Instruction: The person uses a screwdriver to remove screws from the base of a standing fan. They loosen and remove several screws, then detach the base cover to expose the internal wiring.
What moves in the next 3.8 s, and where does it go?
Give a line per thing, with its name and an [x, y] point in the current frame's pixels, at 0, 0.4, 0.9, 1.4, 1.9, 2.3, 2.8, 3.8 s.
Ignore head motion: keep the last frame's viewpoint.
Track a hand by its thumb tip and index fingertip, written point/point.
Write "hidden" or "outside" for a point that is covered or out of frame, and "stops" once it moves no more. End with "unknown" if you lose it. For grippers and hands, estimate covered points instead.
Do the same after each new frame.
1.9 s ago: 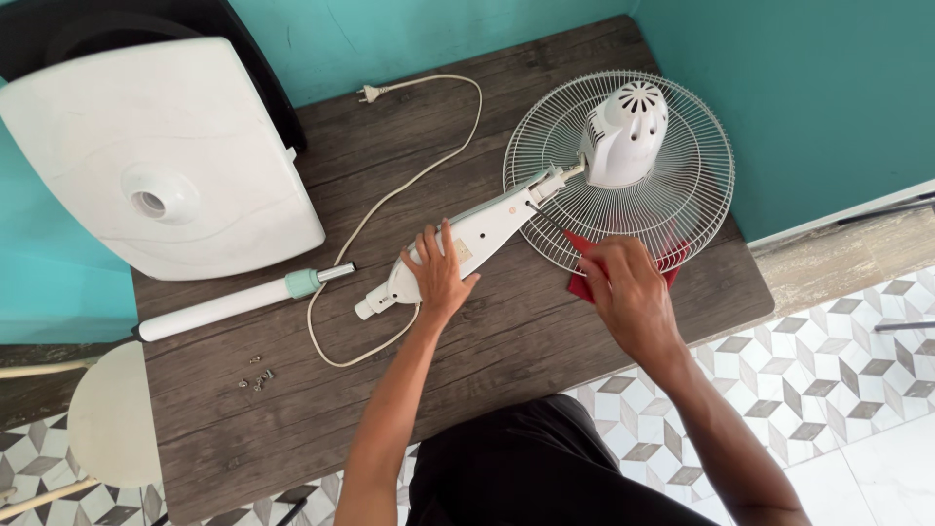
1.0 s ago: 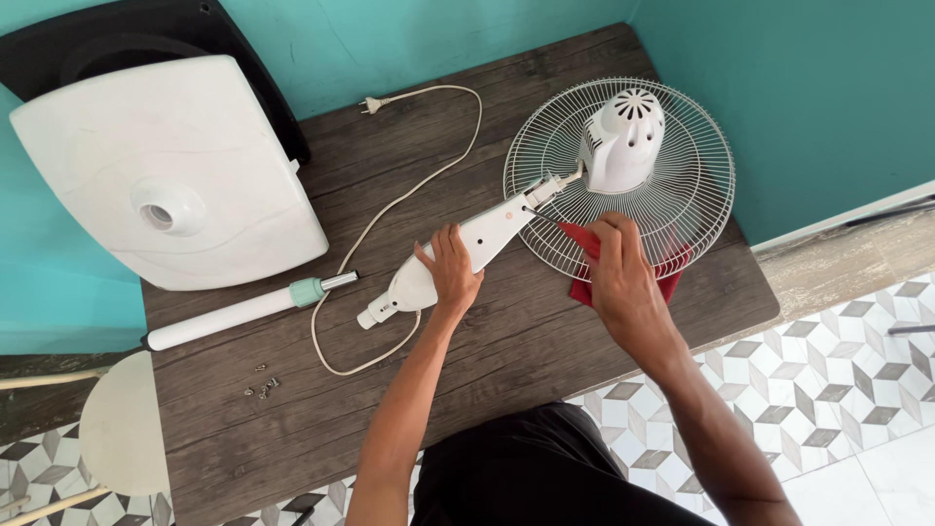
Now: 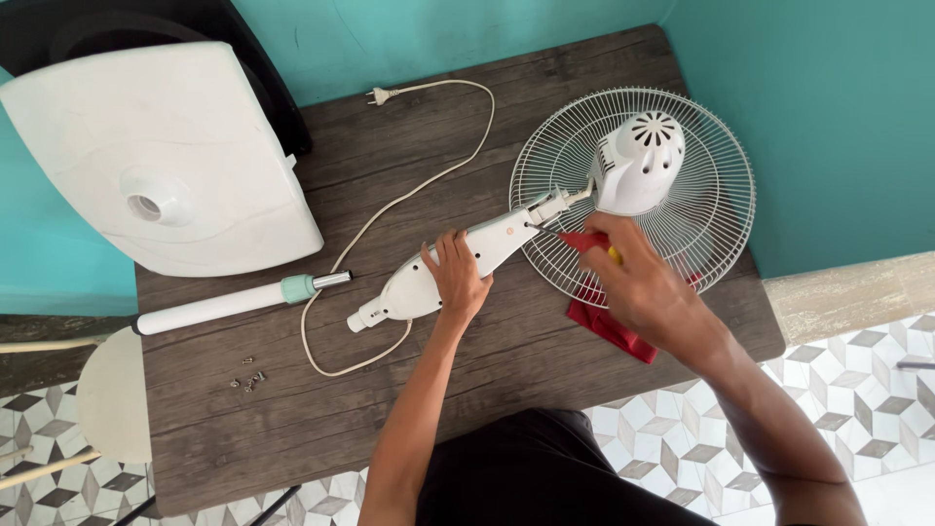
red-handled screwdriver: [580, 241] [578, 233] [577, 223] [567, 240] [574, 259] [587, 257] [591, 269] [478, 273]
white plastic fan neck cover: [459, 262] [458, 264] [459, 265] [464, 276] [461, 288] [453, 282] [431, 292] [344, 356]
left hand: [490, 275]/[464, 232] [491, 277]/[464, 234] [491, 279]/[465, 235] [495, 290]/[478, 243] [494, 303]/[483, 248] [487, 292]/[468, 241] [469, 295]/[435, 251] [330, 328]/[333, 334]
right hand: [586, 254]/[588, 254] [572, 257]/[604, 235] [587, 251]/[597, 215] [585, 261]/[592, 220] [597, 268]/[604, 232] [620, 262]/[638, 237] [645, 266]/[681, 240] [551, 291]/[541, 290]

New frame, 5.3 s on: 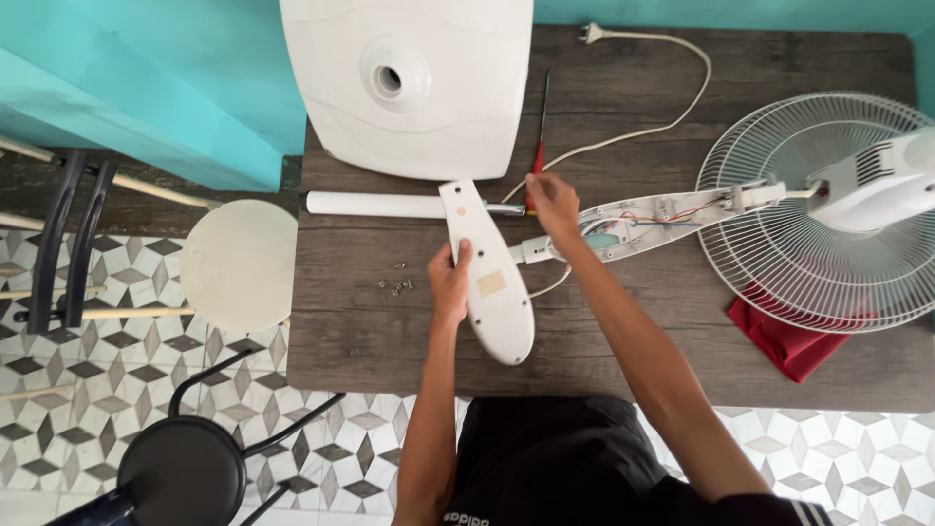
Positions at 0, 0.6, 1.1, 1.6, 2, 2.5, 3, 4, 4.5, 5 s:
white plastic fan neck cover: [486, 273] [484, 229] [527, 224] [554, 247] [558, 254] [550, 261] [542, 259] [608, 273] [604, 269] [554, 233]
left hand: [467, 241]/[475, 243] [425, 220]/[446, 206] [457, 217]/[464, 200] [441, 215]/[461, 209] [447, 224]/[466, 216] [440, 233]/[457, 222] [430, 243]/[446, 230] [473, 232]/[490, 234] [465, 252]/[499, 236] [446, 256]/[451, 236]
right hand: [530, 177]/[533, 180] [570, 277]/[531, 262] [572, 274]/[557, 251] [601, 287]/[591, 260] [597, 293]/[588, 271] [592, 299]/[580, 276] [591, 294]/[572, 283] [663, 242]/[648, 236] [641, 238]/[637, 232] [643, 250]/[587, 241]

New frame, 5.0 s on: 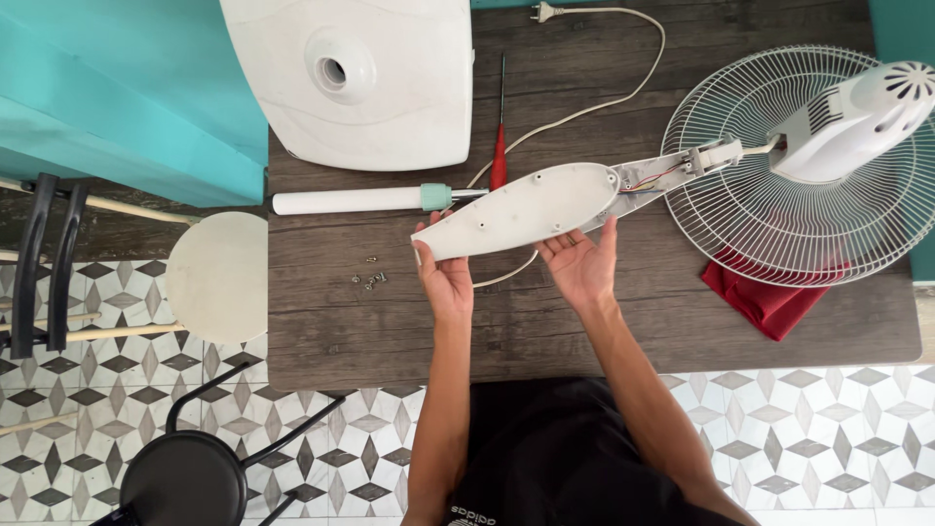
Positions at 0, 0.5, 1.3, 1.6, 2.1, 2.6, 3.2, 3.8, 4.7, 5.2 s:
red-handled screwdriver: [500, 137] [500, 137] [500, 137] [500, 137] [500, 137] [518, 152] [535, 165] [565, 136] [585, 118] [585, 118]
white plastic fan neck cover: [520, 210] [524, 215] [529, 218] [548, 209] [559, 186] [516, 112] [496, 106] [505, 95] [535, 97] [535, 97]
left hand: [416, 243]/[421, 225] [418, 249]/[425, 226] [425, 255]/[436, 235] [460, 257]/[470, 248] [488, 254]/[495, 260] [506, 193]/[508, 196] [504, 165]/[501, 179] [511, 169]/[520, 165] [391, 266]/[393, 254] [339, 268]/[336, 263]
right hand: [609, 218]/[555, 217] [569, 227]/[555, 222] [594, 227]/[557, 246] [584, 218]/[583, 240] [593, 188]/[590, 214] [544, 153]/[538, 162] [527, 158]/[543, 163] [562, 128]/[580, 149] [449, 238]/[441, 233] [389, 257]/[388, 258]

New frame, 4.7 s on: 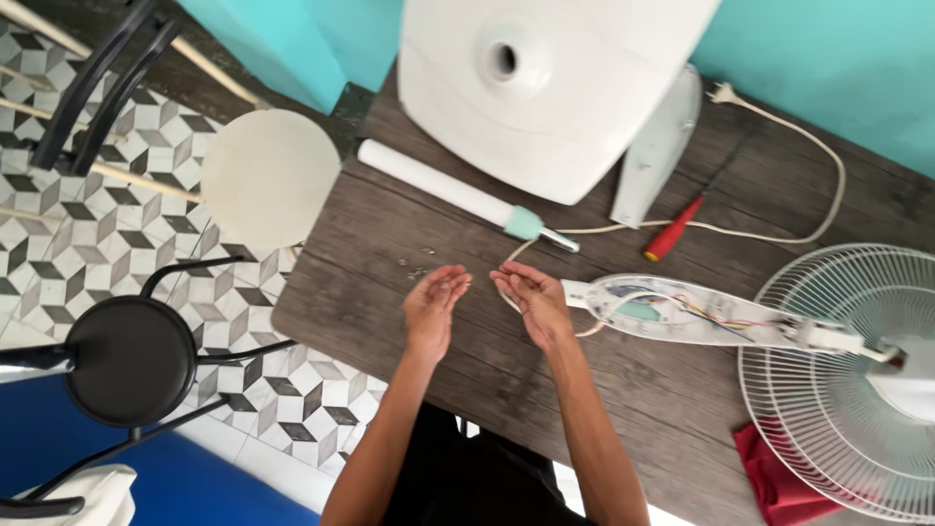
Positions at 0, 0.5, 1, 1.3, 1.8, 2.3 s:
left hand: [447, 281]/[452, 267] [393, 259]/[392, 253] [411, 247]/[415, 241] stops
right hand: [515, 275]/[507, 265] [443, 263]/[441, 263] [427, 255]/[429, 245] [438, 255]/[432, 245] [436, 256]/[434, 245] [443, 270]/[445, 256]

